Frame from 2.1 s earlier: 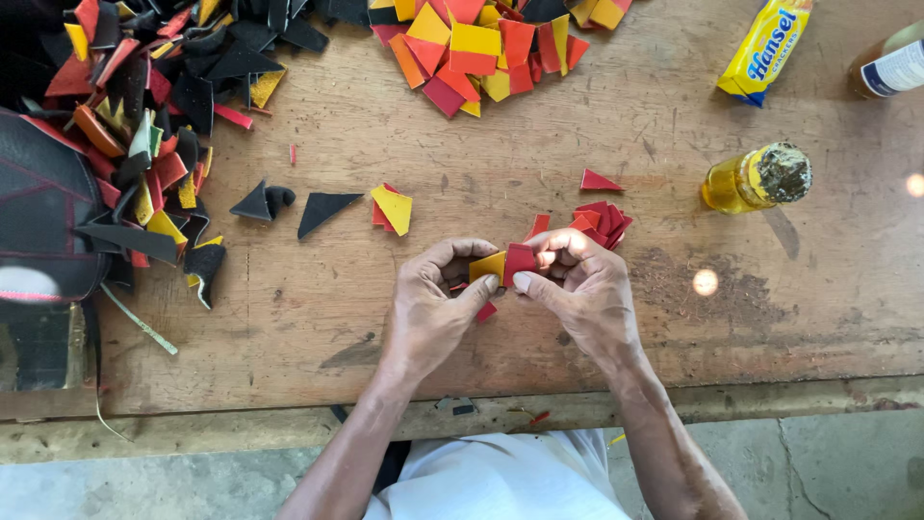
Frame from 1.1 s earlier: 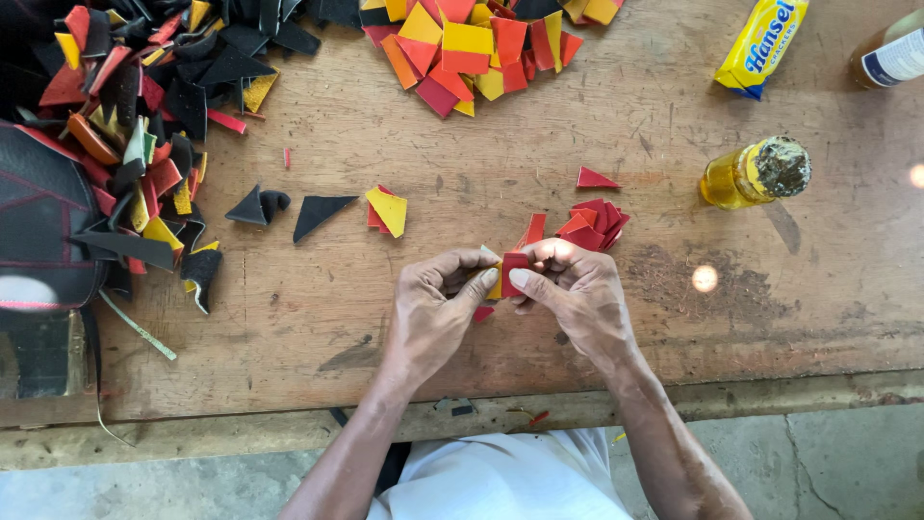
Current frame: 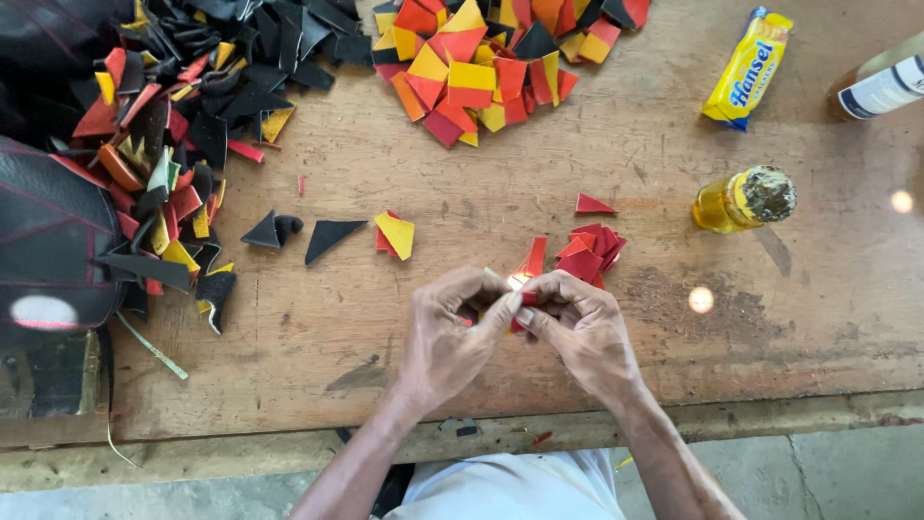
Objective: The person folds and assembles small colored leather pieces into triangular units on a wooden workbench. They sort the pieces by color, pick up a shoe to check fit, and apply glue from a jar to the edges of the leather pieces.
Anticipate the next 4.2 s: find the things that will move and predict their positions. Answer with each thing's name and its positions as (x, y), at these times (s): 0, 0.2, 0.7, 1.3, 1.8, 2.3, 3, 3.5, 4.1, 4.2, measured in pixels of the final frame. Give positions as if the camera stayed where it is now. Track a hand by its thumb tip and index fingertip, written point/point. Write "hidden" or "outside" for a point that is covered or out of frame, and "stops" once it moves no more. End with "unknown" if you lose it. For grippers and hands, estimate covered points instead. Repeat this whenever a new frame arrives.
yellow square leather piece: (505, 337) (506, 350) (444, 78) stops
red square leather piece: (525, 306) (523, 322) (441, 107) stops
yellow tapered leather piece: (397, 234) (397, 234) (416, 252) (419, 241) (413, 251) (472, 258) (397, 242) (397, 236) (442, 261) (449, 264)
dark red tapered leather piece: hidden hidden hidden hidden hidden (423, 247) (426, 249) (420, 294) (481, 273) (486, 272)
left hand: (514, 300)/(515, 299) (406, 239)/(394, 225) (403, 263)/(379, 212) (404, 262)/(405, 243) (402, 266)/(402, 243) (399, 260)/(408, 236) (406, 256)/(405, 245) (388, 242)/(387, 240) (445, 275)/(437, 259) (455, 281)/(443, 257)
right hand: (520, 313)/(519, 299) (526, 333)/(512, 307) (428, 250)/(411, 228) (437, 265)/(428, 236) (443, 264)/(424, 244) (490, 262)/(481, 237) (485, 265)/(479, 238) (423, 293)/(427, 277) (492, 290)/(503, 262) (496, 295)/(508, 262)

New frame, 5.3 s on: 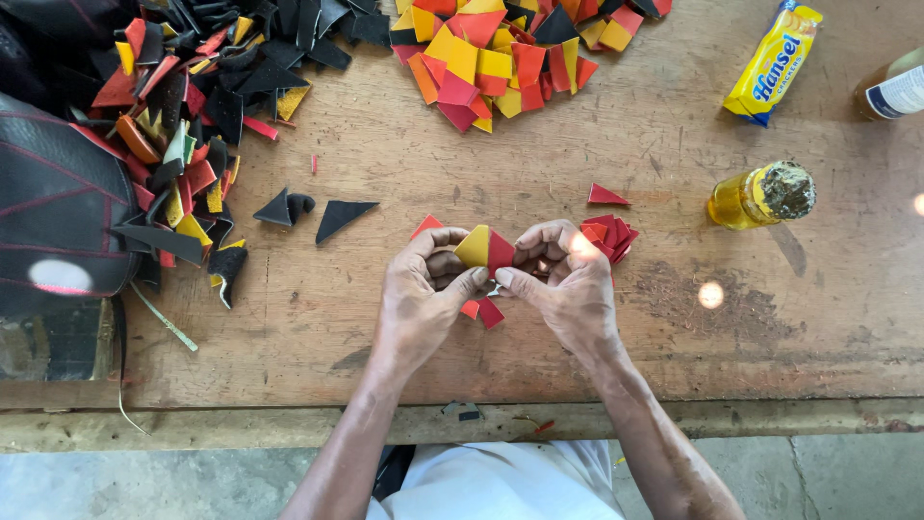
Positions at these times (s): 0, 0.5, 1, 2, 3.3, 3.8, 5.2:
yellow tapered leather piece: (474, 247) (473, 263) (479, 278) (492, 289) (499, 70) stops
dark red tapered leather piece: (500, 253) (497, 272) (501, 283) (511, 289) (497, 95) stops
white leather triangle: hidden hidden hidden hidden (511, 255) (548, 254) (518, 256)
black leather triangle: (339, 217) (339, 217) (339, 217) (339, 217) (339, 217) (339, 217) (482, 245)
left hand: (486, 270)/(475, 236) (485, 274)/(476, 239) (488, 275)/(480, 244) (491, 267)/(485, 246) (485, 326)/(495, 301) (487, 301)/(471, 256) (480, 261)/(480, 229)
right hand: (500, 274)/(519, 246) (508, 274)/(504, 256) (507, 274)/(504, 259) (508, 271)/(507, 261) (524, 257)/(535, 245) (548, 265)/(554, 238) (527, 271)/(530, 240)

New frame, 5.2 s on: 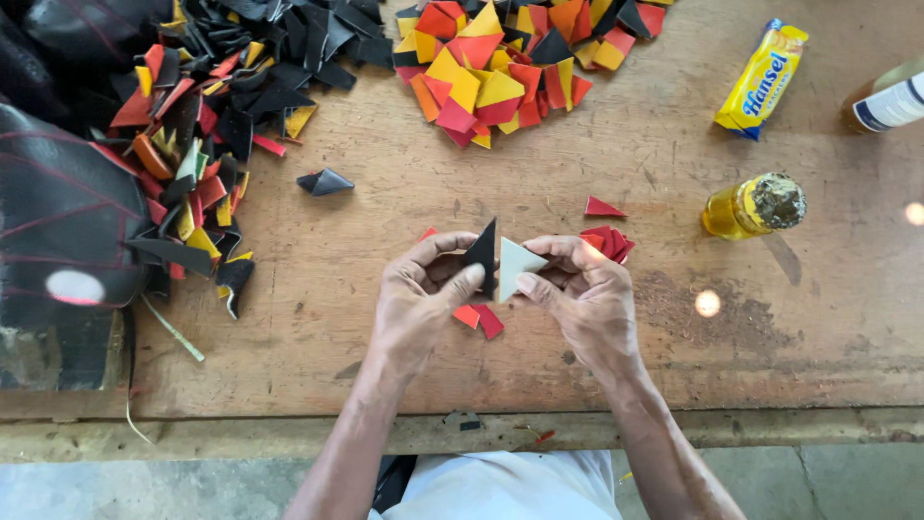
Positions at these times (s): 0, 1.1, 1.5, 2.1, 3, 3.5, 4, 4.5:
white leather triangle: (515, 264) (514, 266) (518, 268) (525, 274) (525, 275) (525, 283) (525, 290) (521, 309)
black leather triangle: (482, 256) (483, 260) (487, 259) (500, 261) (497, 266) (504, 277) (504, 288) (502, 310)
left hand: (480, 271)/(480, 240) (496, 297)/(469, 231) (495, 287)/(479, 240) (498, 286)/(498, 257) (497, 281)/(496, 248) (503, 284)/(503, 255) (496, 271)/(499, 253) (499, 288)/(503, 271)
right hand: (526, 280)/(528, 251) (508, 287)/(524, 246) (510, 290)/(521, 257) (522, 287)/(520, 274) (526, 275)/(521, 263) (521, 276)/(520, 264) (524, 270)/(521, 258) (515, 280)/(513, 277)

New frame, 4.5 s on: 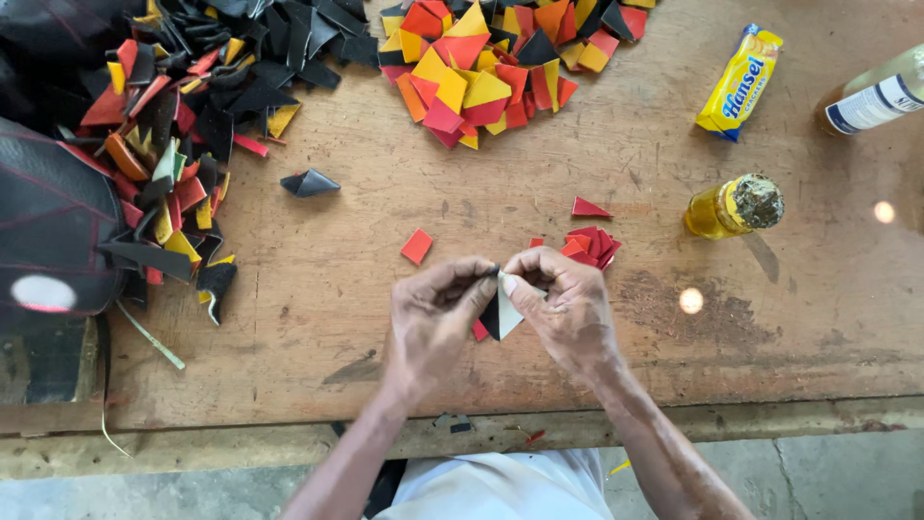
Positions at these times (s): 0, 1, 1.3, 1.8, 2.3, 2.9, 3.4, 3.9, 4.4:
white leather triangle: (510, 309) (518, 320) (532, 365) (474, 19) (474, 19) (474, 19) (474, 19) (474, 19) outside
black leather triangle: (491, 311) (500, 315) (511, 373) (499, 21) (499, 21) (499, 21) (499, 21) (499, 21) outside
orange-red leather rectangle: (416, 247) (416, 247) (416, 247) (416, 247) (463, 246) (488, 265) (595, 286) hidden hidden
dark red oblong leather piece: (479, 329) (479, 329) (479, 329) (479, 329) (478, 321) (474, 317) (569, 351) hidden hidden
small heap of red leather pieces: (591, 248) (591, 248) (591, 248) (591, 248) (591, 248) (557, 271) (632, 320) (570, 285) (570, 285)
pile of two-colour joined leather pieces: (500, 61) (500, 61) (500, 61) (500, 61) (500, 61) (500, 61) (500, 61) (500, 61) outside
left hand: (489, 289)/(493, 272) (508, 314)/(524, 304) (435, 280)/(426, 257) (391, 286)/(377, 248) (468, 304)/(453, 245) (496, 327)/(479, 261) (590, 369)/(590, 308) (508, 273)/(500, 221) (473, 111)/(451, 43)
right hand: (504, 282)/(502, 278) (521, 323)/(517, 315) (533, 350)/(519, 323) (638, 213)/(626, 197) (618, 236)/(615, 199) (527, 308)/(522, 262) (603, 328)/(621, 262) (546, 255)/(551, 186) (486, 101)/(458, 47)

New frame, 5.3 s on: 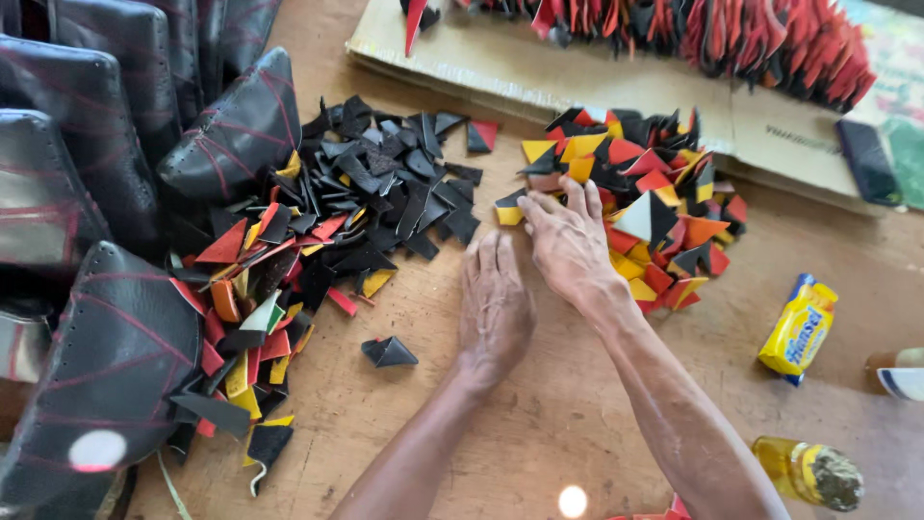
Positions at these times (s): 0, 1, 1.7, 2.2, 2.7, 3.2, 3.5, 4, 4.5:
pile of mixed leather scraps: (267, 289) (267, 289) (291, 305) (340, 360) (307, 381) (313, 383) (298, 393) (348, 383) (361, 387)
black half-moon pouch with red stitching: (108, 373) (108, 373) (108, 373) (108, 373) (100, 329) (74, 333) (70, 334) (86, 328) (132, 348)
bunch of thin pale and black leather strips: (173, 491) (173, 491) (173, 491) (173, 491) (173, 491) (173, 491) (173, 491) (231, 441) (287, 392)
left hand: (512, 285)/(501, 231) (535, 329)/(533, 258) (354, 304)/(286, 245) (298, 347)/(253, 301) (93, 386)/outside (68, 397)/outside (61, 401)/outside (89, 393)/outside (235, 392)/(220, 374)
right hand: (532, 226)/(523, 201) (430, 250)/(422, 219) (291, 253)/(278, 231) (291, 230)/(268, 195) (236, 285)/(198, 264) (268, 306)/(259, 276) (237, 371)/(223, 341) (310, 452)/(257, 404) (382, 420)/(341, 401)

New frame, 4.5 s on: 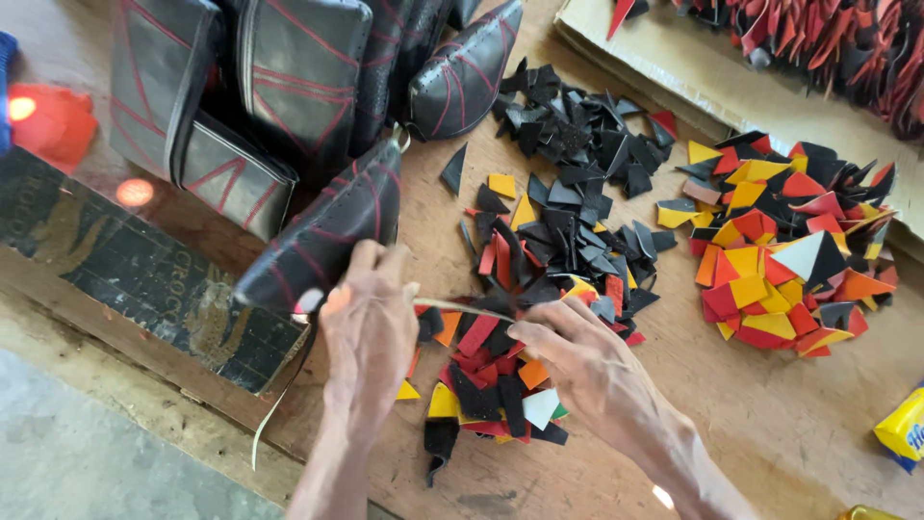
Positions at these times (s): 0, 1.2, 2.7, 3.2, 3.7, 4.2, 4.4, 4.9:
pile of mixed leather scraps: (520, 325) (546, 335) stops
black half-moon pouch with red stitching: (329, 231) (378, 242) (374, 218) stops
bunch of thin pale and black leather strips: (462, 308) (593, 335) (696, 430) (686, 517) outside outside outside outside
left hand: (411, 294)/(405, 275) (375, 263)/(353, 210) (695, 437)/(766, 316) (577, 514)/(650, 380) outside outside outside outside
right hand: (541, 358)/(515, 329) (663, 319)/(661, 299) (631, 358)/(629, 333) (725, 504)/(730, 478) outside outside outside (446, 505)/(429, 476)

